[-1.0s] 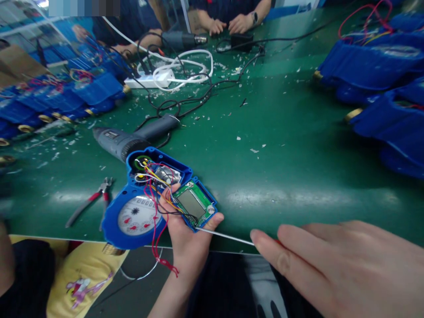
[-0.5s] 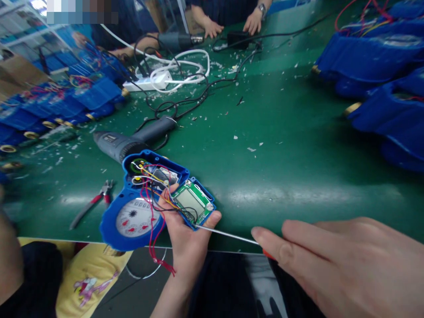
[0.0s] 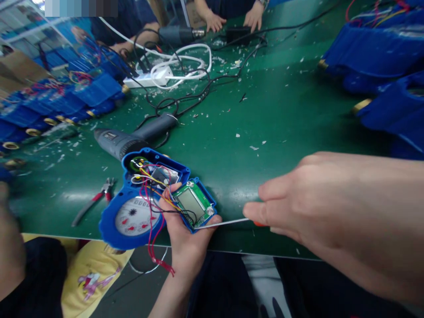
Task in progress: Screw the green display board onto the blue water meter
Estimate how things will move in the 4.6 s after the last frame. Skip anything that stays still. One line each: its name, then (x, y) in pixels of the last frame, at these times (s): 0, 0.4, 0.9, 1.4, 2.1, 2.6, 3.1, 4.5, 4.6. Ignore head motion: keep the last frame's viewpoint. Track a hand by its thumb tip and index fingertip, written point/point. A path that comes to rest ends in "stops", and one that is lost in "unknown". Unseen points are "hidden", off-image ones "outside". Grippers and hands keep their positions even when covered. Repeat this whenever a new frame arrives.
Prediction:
orange-handled screwdriver: (253, 220) (259, 242) (264, 243) (252, 222) (257, 244) (255, 223) (258, 241) (269, 245) (270, 245)
left hand: (220, 212)/(179, 188) (219, 208)/(177, 187) (217, 208)/(177, 187) (218, 211)/(179, 186) (218, 205)/(178, 186) (225, 214)/(189, 187) (220, 210)/(182, 185) (218, 207)/(177, 185) (219, 209)/(178, 185)
right hand: (251, 209)/(262, 211) (285, 252)/(263, 249) (296, 253)/(268, 249) (280, 236)/(264, 235) (294, 255)/(260, 246) (269, 235)/(271, 235) (285, 254)/(263, 248) unknown

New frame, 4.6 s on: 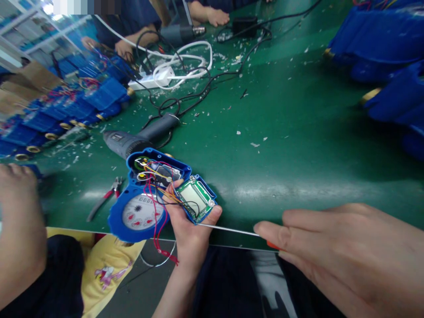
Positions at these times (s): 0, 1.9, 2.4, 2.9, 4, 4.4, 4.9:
orange-handled screwdriver: (267, 240) (253, 236) (250, 242) (271, 212) (268, 165) stops
green display board in blue holder: (195, 199) (195, 199) (194, 199) (193, 200) (188, 204) (185, 206) (196, 189)
right hand: (303, 251)/(264, 253) (297, 253)/(262, 249) (289, 258)/(254, 244) (297, 225)/(265, 207) (180, 232)/(179, 238) (191, 237)/(183, 171) (202, 212)/(197, 170)

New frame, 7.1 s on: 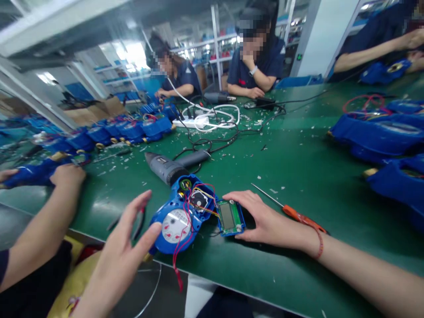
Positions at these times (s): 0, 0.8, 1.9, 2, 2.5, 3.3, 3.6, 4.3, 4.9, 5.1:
green display board in blue holder: (230, 217) (235, 201) (235, 201) (235, 201) (235, 201) (244, 202) (243, 198) (242, 194) (237, 200) (237, 200)
red-handled cutting pliers: (131, 221) (131, 221) (282, 255) (281, 252) (285, 238) (266, 208) (265, 209) (261, 206) (290, 206) (295, 212)
left hand: (159, 219)/(151, 195) (137, 209)/(125, 197) (315, 273)/(300, 275) (310, 270)/(299, 273) (235, 235)/(242, 220) (241, 193)/(237, 200) (242, 193)/(236, 197) (241, 191)/(236, 196) (231, 238)/(225, 246) (225, 250)/(230, 257)
right hand: (235, 235)/(223, 201) (263, 212)/(240, 192) (268, 313)/(260, 228) (272, 311)/(260, 229) (304, 256)/(277, 226) (268, 204)/(260, 197) (271, 205)/(261, 195) (271, 200)/(273, 203) (294, 214)/(290, 212) (292, 221)/(287, 221)

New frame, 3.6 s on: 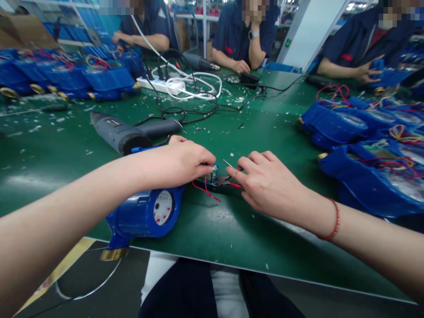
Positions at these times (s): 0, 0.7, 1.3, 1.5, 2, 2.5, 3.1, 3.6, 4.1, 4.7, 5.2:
red-handled cutting pliers: (232, 184) (229, 181) (256, 182) (262, 187) (279, 199) (269, 210) (285, 192) (296, 198) (288, 200) (299, 196) (254, 238)
left hand: (211, 168)/(204, 173) (210, 166)/(205, 172) (190, 213)/(184, 222) (180, 226)/(189, 233) (189, 252)/(185, 256) (191, 216)/(181, 229) (213, 202)/(221, 209) (223, 204)/(222, 227) (227, 209)/(225, 223) (215, 197)/(214, 213) (214, 198)/(215, 212)
right hand: (239, 181)/(231, 172) (239, 176)/(241, 180) (258, 190)/(254, 189) (256, 195)/(251, 196) (261, 213)/(250, 209) (251, 225)/(239, 217) (242, 210)/(234, 201) (239, 192)/(238, 207) (235, 196)/(237, 211) (253, 198)/(241, 200) (238, 275)/(219, 212)

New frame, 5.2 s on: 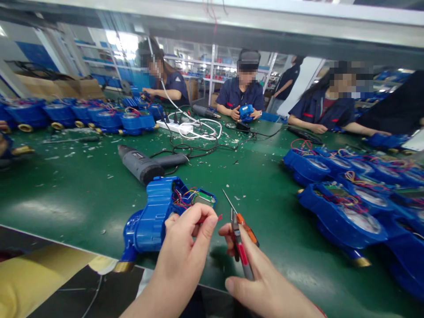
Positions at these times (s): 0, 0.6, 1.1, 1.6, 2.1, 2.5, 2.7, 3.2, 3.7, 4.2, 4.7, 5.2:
green display board in blue holder: (206, 200) (206, 200) (206, 200) (206, 200) (206, 200) (210, 198) (210, 206) (207, 219) (202, 216) (203, 217) (206, 219) (208, 217)
red-handled cutting pliers: (239, 245) (232, 244) (233, 241) (260, 207) stops
left hand: (213, 215)/(213, 228) (214, 218)/(216, 231) (217, 219)/(219, 233) outside/(223, 311) unknown
right hand: (228, 283)/(215, 232) (223, 254)/(224, 265) (223, 247)/(220, 252) (257, 213)/(254, 205) (222, 213)/(219, 187) (209, 213)/(208, 191) (210, 223)/(209, 197) (206, 250)/(210, 208) (212, 234)/(209, 236) (210, 229)/(212, 236) (237, 216)/(232, 215) (211, 237)/(209, 205)

